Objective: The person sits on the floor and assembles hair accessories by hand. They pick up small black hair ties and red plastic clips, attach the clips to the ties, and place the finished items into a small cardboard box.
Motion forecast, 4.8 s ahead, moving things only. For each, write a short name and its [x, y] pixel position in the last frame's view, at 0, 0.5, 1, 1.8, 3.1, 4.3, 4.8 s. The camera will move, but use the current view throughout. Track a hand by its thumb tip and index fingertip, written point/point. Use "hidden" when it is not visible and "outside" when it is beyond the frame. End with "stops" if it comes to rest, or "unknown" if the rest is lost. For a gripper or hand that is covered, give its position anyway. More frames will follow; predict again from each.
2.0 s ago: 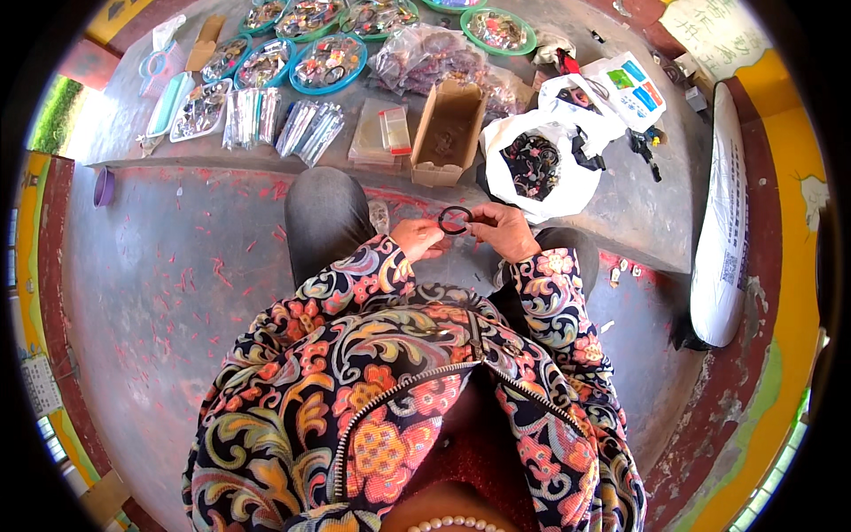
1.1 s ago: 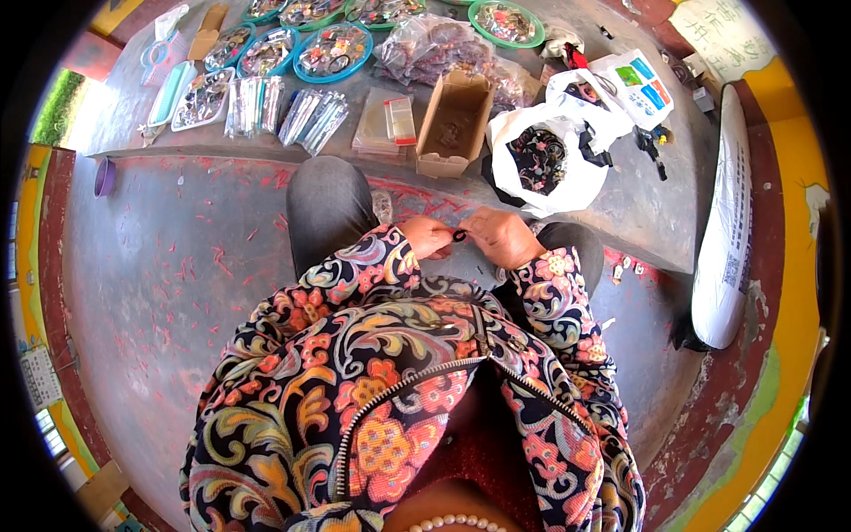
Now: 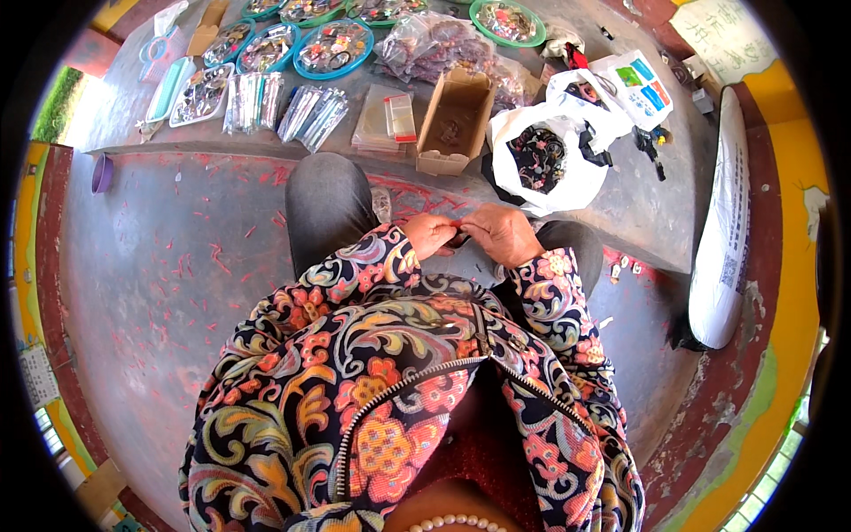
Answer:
left hand: [453, 229]/[463, 229] [450, 227]/[461, 228] [448, 225]/[461, 230] [446, 211]/[459, 222] [447, 207]/[453, 207] stops
right hand: [473, 230]/[469, 222] [474, 227]/[472, 220] [465, 235]/[456, 228] [463, 235]/[456, 219] [463, 217]/[464, 201] [468, 213]/[466, 215] [468, 214]/[466, 213]

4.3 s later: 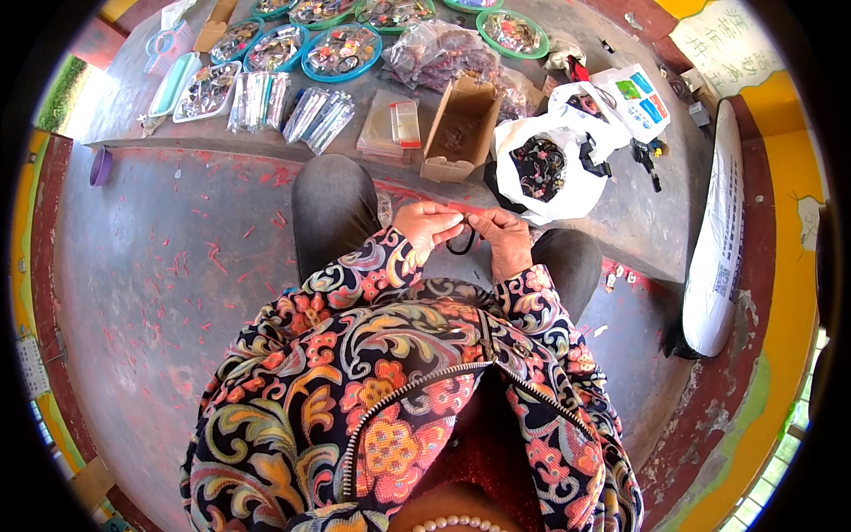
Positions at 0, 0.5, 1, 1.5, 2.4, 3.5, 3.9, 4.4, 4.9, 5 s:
left hand: [454, 216]/[456, 214] [453, 214]/[458, 213] [451, 215]/[457, 212] [451, 214]/[458, 211] [454, 216]/[461, 215] [455, 238]/[460, 231] [453, 240]/[458, 233] [453, 242]/[459, 233] [452, 236]/[459, 229] [451, 233]/[458, 228]
right hand: [475, 220]/[473, 221] [475, 221]/[473, 220] [476, 220]/[476, 223] [480, 217]/[477, 221] [468, 220]/[467, 212] [464, 233]/[466, 231] [464, 233]/[466, 232] [462, 235]/[464, 234] [465, 230]/[467, 228] [467, 227]/[468, 224]

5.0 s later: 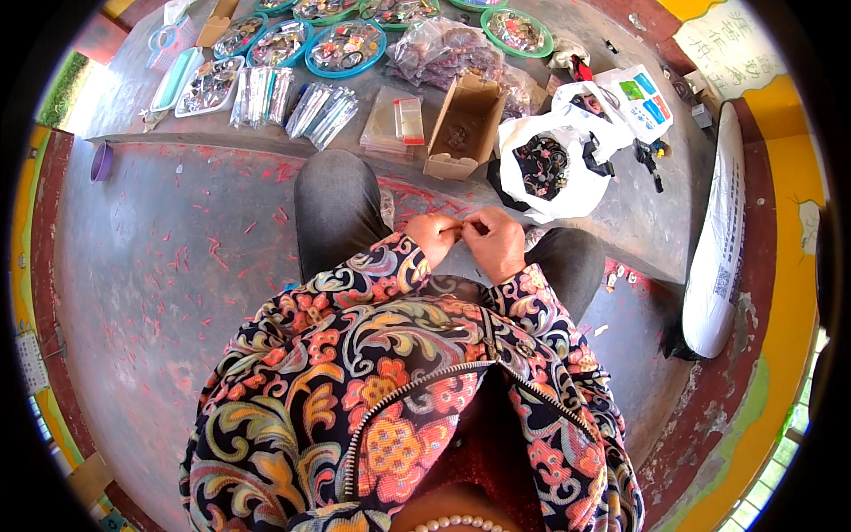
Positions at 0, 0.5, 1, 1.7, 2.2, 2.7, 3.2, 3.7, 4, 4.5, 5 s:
black hair tie: hidden [450, 235] [445, 231] [437, 226] [419, 218] [421, 219] [423, 221] [445, 235] [451, 233] [453, 243] [452, 248]
left hand: [455, 230]/[462, 226] [451, 223]/[456, 222] [452, 223]/[457, 217] [439, 208]/[443, 209] [415, 190]/[422, 192] unknown
right hand: [471, 225]/[473, 222] [475, 221]/[476, 220] [468, 225]/[468, 218] [487, 216]/[486, 216] [490, 219]/[489, 215] [480, 237]/[478, 221] [471, 237]/[472, 207] [467, 223]/[464, 216] [470, 219]/[468, 219] [468, 224]/[467, 221] [466, 228]/[463, 219]

